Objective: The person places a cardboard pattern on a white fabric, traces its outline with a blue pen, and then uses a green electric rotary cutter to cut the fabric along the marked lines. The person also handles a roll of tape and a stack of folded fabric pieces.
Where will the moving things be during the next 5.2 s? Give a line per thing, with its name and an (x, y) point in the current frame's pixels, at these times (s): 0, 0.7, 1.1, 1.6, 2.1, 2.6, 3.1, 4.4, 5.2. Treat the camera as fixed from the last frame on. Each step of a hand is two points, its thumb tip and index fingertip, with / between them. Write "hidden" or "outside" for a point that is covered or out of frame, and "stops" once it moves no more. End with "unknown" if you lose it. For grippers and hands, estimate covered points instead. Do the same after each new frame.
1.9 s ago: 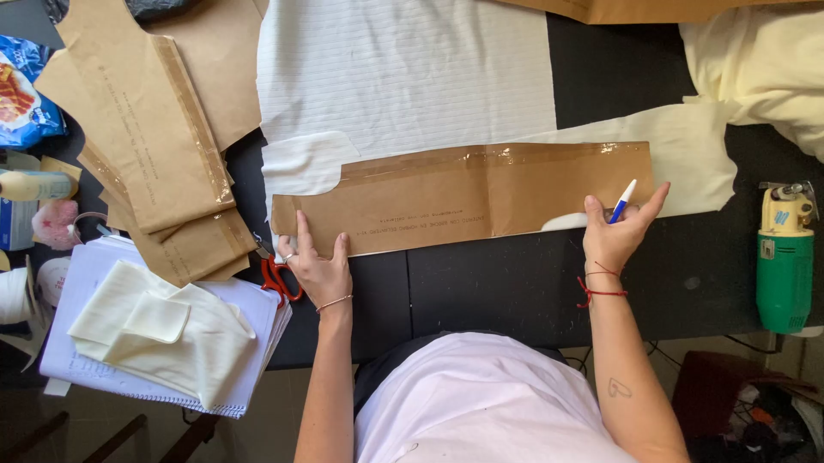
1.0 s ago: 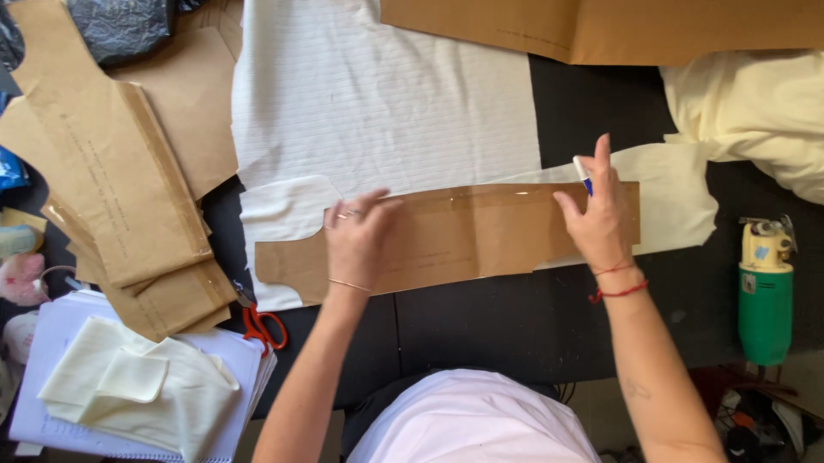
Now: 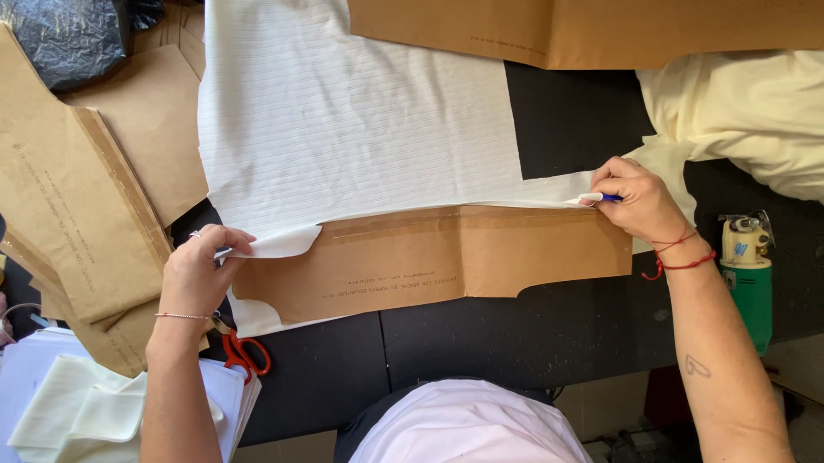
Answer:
blue and white pen: (603, 198) (621, 162) (599, 212) (569, 161) (559, 170) (571, 103) (619, 219) (683, 134) (614, 144)
long taped cardboard pattern: (438, 257) (438, 257) (435, 258) (432, 224) (426, 232) (393, 161) (411, 123) (411, 123) (404, 132)
white ribbed fabric: (373, 148) (372, 155) (369, 161) (369, 161) (369, 161) (369, 161) (407, 223) (431, 222) (394, 162)
left hand: (240, 252)/(242, 255) (212, 212)/(205, 213) (241, 276)/(218, 270) (244, 266)/(229, 260) (251, 270)/(234, 262) (189, 210)/(177, 210) (273, 315)/(259, 317) (280, 325)/(266, 331) (316, 239)/(292, 219)
right hand: (582, 198)/(589, 203) (590, 172)/(589, 167) (572, 226)/(573, 211) (552, 183)/(561, 179) (543, 190)/(549, 177) (543, 116)/(555, 107) (602, 240)/(612, 231) (676, 146)/(678, 143) (584, 123)/(599, 126)

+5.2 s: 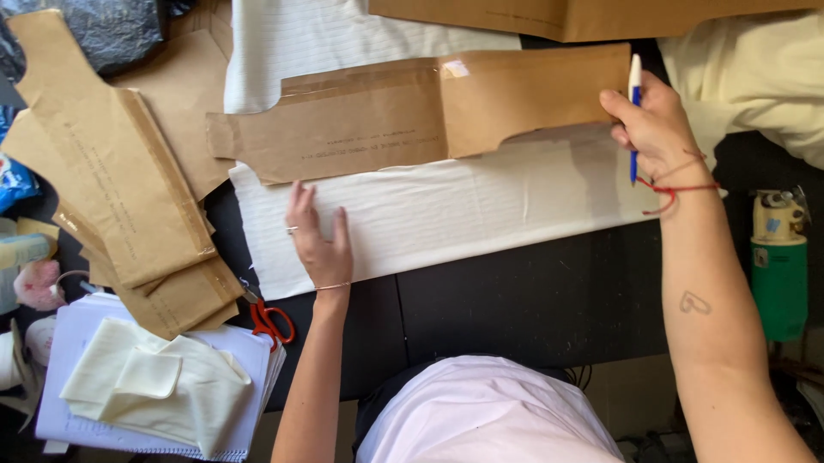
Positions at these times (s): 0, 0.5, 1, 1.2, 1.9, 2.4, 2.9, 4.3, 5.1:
blue and white pen: (635, 116) (655, 111) (499, 237) (555, 289) (637, 231) (616, 235) (630, 211) (544, 263) (618, 243)
long taped cardboard pattern: (422, 113) (385, 74) (196, 247) (423, 235) (465, 219) (455, 203) (441, 210) (234, 217) (474, 195)
left hand: (336, 212)/(313, 192) (207, 166)/(204, 173) (395, 406)/(363, 376) (560, 279)/(567, 278) (486, 237)/(478, 170) (435, 181)/(402, 175) (430, 178)/(411, 172) (358, 285)/(334, 267) (312, 262)/(250, 261)
right hand: (603, 95)/(619, 98) (626, 86)/(642, 97) (492, 234)/(470, 224) (630, 241)/(576, 194) (614, 199)/(629, 182) (600, 197)/(614, 197) (598, 196)/(622, 193) (539, 240)/(525, 216) (600, 202)/(616, 207)

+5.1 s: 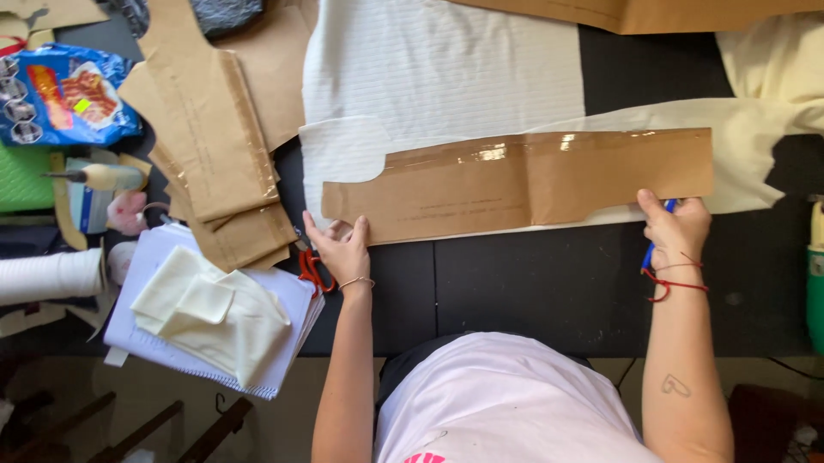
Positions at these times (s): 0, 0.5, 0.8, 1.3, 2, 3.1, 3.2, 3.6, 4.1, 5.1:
blue and white pen: (658, 234) (650, 238) (650, 236) (650, 231) (615, 119) (640, 163) (642, 155) (751, 123) (799, 118) (761, 144)
long taped cardboard pattern: (515, 184) (504, 188) (505, 187) (497, 189) (495, 159) (490, 154) (491, 155) (504, 166) (499, 177) (523, 169)
white ribbed fabric: (451, 103) (451, 103) (451, 103) (451, 103) (450, 98) (469, 78) (472, 77) (461, 82) (468, 84) (446, 123)
left hand: (359, 218)/(305, 211) (339, 222)/(329, 211) (349, 223)/(314, 202) (555, 206)/(564, 178) (559, 202)/(576, 168) (561, 196)/(575, 162) (561, 196)/(574, 164) (560, 201)/(573, 169) (563, 202)/(571, 176) (427, 257)/(431, 256)
right hand: (642, 192)/(658, 198) (631, 197)/(647, 202) (632, 197)/(649, 197) (632, 196)/(650, 199) (598, 136)/(608, 120) (643, 149)/(625, 152) (649, 145)/(633, 146) (708, 128)/(748, 118) (763, 126)/(793, 116) (725, 136)/(739, 150)

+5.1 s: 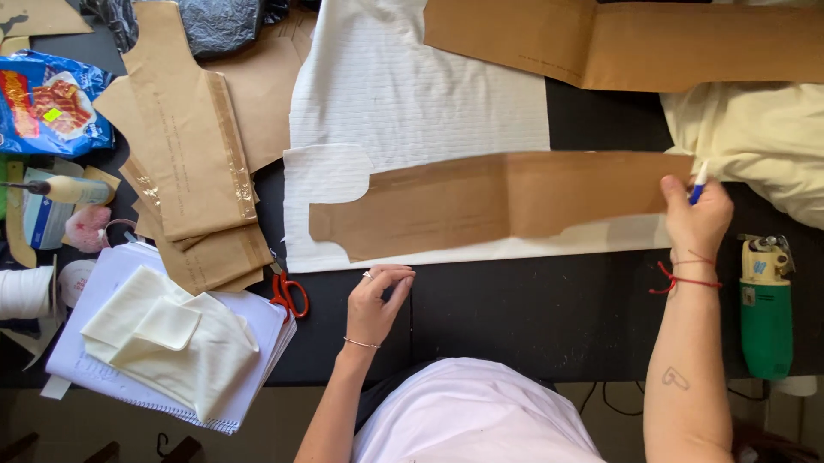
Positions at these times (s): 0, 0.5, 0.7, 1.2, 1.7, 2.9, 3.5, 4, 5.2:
blue and white pen: (698, 186) (638, 191) (612, 194) (543, 199) (499, 210) (488, 214) (499, 216) stops
long taped cardboard pattern: (496, 199) (606, 53) (597, 52) (563, 49) stops
stack of folded cardboard patterns: (183, 135) (183, 135) (183, 135) (175, 133) (88, 138) (144, 156) (127, 128) (95, 142) (135, 144)
left hand: (408, 280)/(411, 279) (359, 276)/(363, 272) (313, 267)/(315, 265) (258, 219)/(208, 191) (82, 206)/(93, 188) (228, 227)/(199, 206) (178, 209)/(165, 179) (112, 222)/(98, 183) (204, 238)/(192, 202)
right hand: (669, 178)/(680, 191) (789, 65)/(798, 59) unknown

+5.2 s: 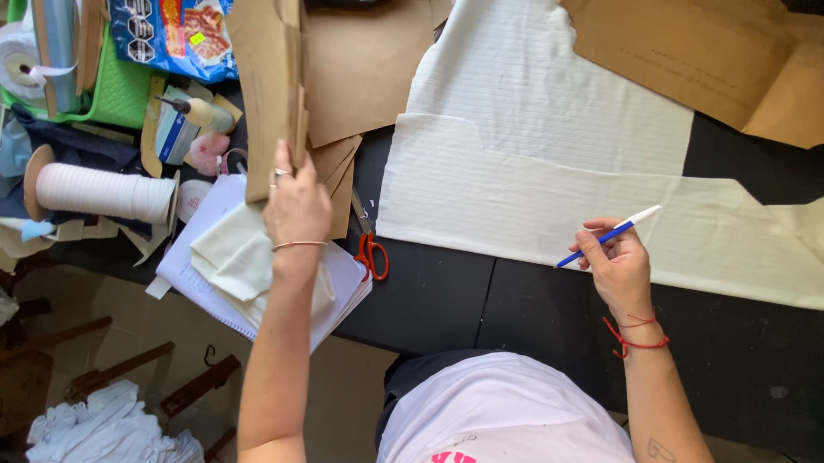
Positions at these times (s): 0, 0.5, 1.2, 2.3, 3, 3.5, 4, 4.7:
blue and white pen: (609, 235) (623, 244) (620, 236) (634, 240) stops
stack of folded cardboard patterns: (273, 90) (289, 93) (267, 86) (266, 75) (249, 31) (261, 73) (252, 36) (250, 23)
wide curved cardboard pattern: (360, 71) (360, 71) (367, 20) (367, 29) outside (353, 21) (339, 7) (334, 4)
left hand: (313, 192)/(308, 156) (366, 103)/(374, 96) (340, 123)/(332, 90) (327, 136)/(328, 117) (284, 97)/(291, 60) (335, 109)/(326, 97) (303, 84)/(310, 60) (284, 47)/(294, 51)
right hand: (583, 232)/(588, 226) (597, 239)/(603, 234) (593, 232)/(597, 227) (605, 235)/(609, 230) (601, 233)/(605, 228) (595, 232)/(599, 227) (598, 232)/(602, 227) (602, 234)/(606, 229)

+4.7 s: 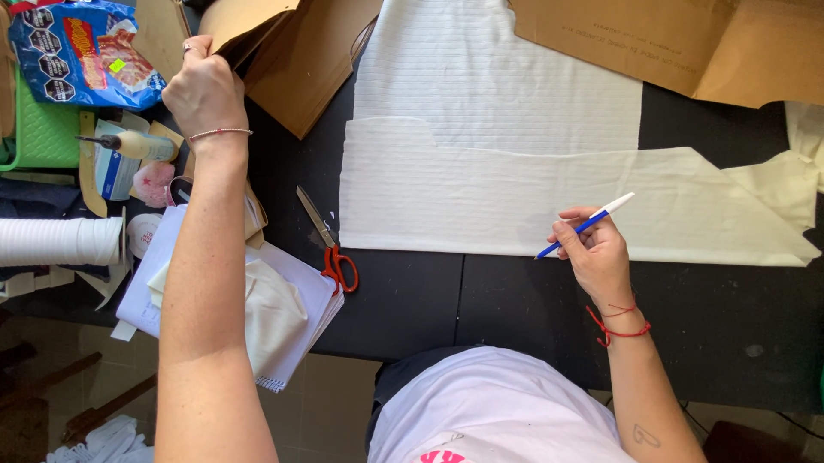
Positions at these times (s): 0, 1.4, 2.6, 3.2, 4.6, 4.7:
blue and white pen: (585, 225) (584, 221) (650, 233) (584, 264) (823, 233) outside
white ribbed fabric: (506, 148) (506, 148) (506, 148) (506, 148) (542, 135) (537, 139)
stack of folded cardboard patterns: (165, 45) (214, 100) stops
wide curved cardboard pattern: (245, 18) hidden (309, 43) stops
long creased cardboard pattern: hidden (243, 94) (549, 195) (534, 214) (525, 219) (525, 219)
left hand: (205, 67)/(217, 70) (139, 75)/(152, 65) (516, 160)/(529, 148) (383, 230)/(370, 221) (356, 228)/(348, 227) (354, 226)/(346, 226)
right hand: (557, 224)/(562, 218) (566, 220)/(552, 222) (634, 222)/(610, 207) (564, 252)/(544, 242) (789, 233)/(808, 249) (781, 234)/(814, 230)

